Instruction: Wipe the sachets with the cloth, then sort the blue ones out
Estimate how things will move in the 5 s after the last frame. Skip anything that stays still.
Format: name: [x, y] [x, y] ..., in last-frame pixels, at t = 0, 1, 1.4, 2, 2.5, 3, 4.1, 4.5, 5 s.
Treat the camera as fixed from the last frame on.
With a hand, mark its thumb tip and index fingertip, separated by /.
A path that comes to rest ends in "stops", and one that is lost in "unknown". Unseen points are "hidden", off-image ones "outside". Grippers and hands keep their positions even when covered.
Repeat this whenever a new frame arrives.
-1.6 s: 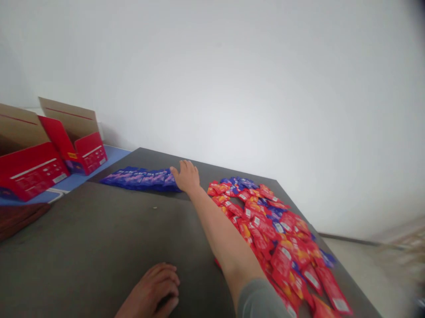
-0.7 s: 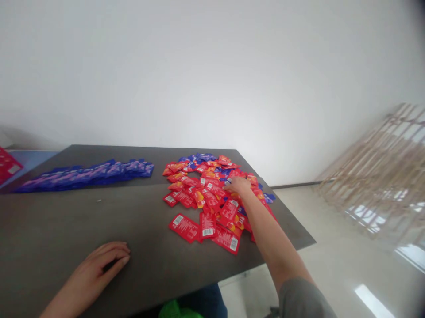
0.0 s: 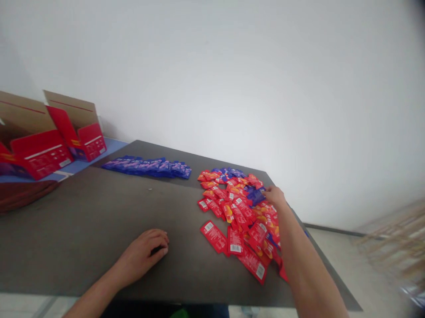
blue sachet: hidden [175, 192] [173, 202] [149, 161] [147, 165] hidden hidden hidden hidden
blue sachet: hidden hidden hidden hidden hidden hidden [264, 217] [210, 210] [182, 226]
left hand: [167, 249]/[167, 253] [165, 252]/[167, 255] [164, 255]/[167, 256] [168, 259]/[168, 259] [164, 261]/[167, 258] [166, 254]/[166, 252] [167, 249]/[167, 252] stops

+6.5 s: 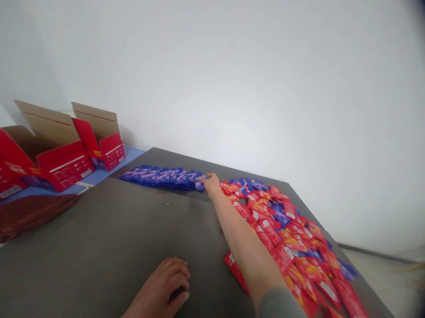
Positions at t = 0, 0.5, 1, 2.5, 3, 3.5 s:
blue sachet: [201, 184] [191, 176] hidden hidden hidden hidden
blue sachet: [347, 269] [347, 269] [347, 269] hidden [272, 208] [188, 233]
right hand: [199, 180]/[206, 177] [193, 175]/[196, 175] [234, 178]/[238, 178] unknown

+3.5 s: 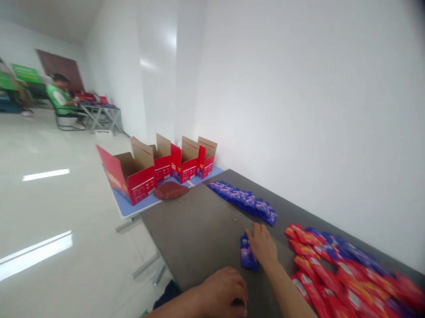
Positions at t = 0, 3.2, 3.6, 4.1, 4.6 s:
left hand: [246, 315]/[245, 312] [238, 296]/[235, 289] [246, 303]/[241, 295] [249, 306]/[244, 297] [248, 304]/[245, 298]
right hand: [249, 231]/[249, 227] outside outside outside [402, 307]/[392, 309]

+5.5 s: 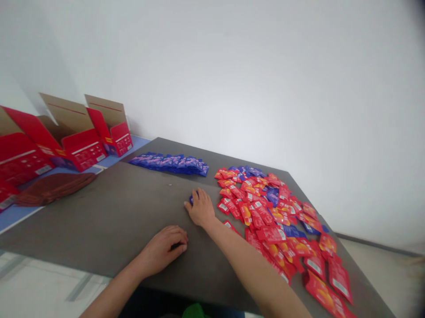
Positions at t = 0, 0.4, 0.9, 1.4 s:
blue sachet: [193, 198] [192, 206] [178, 162] [177, 165]
left hand: [185, 247]/[185, 251] [183, 252]/[185, 253] [186, 261]/[186, 258] [185, 258]/[186, 255]
right hand: [186, 203]/[193, 191] [192, 212]/[198, 206] [183, 159]/[185, 162] [174, 169]/[178, 165]

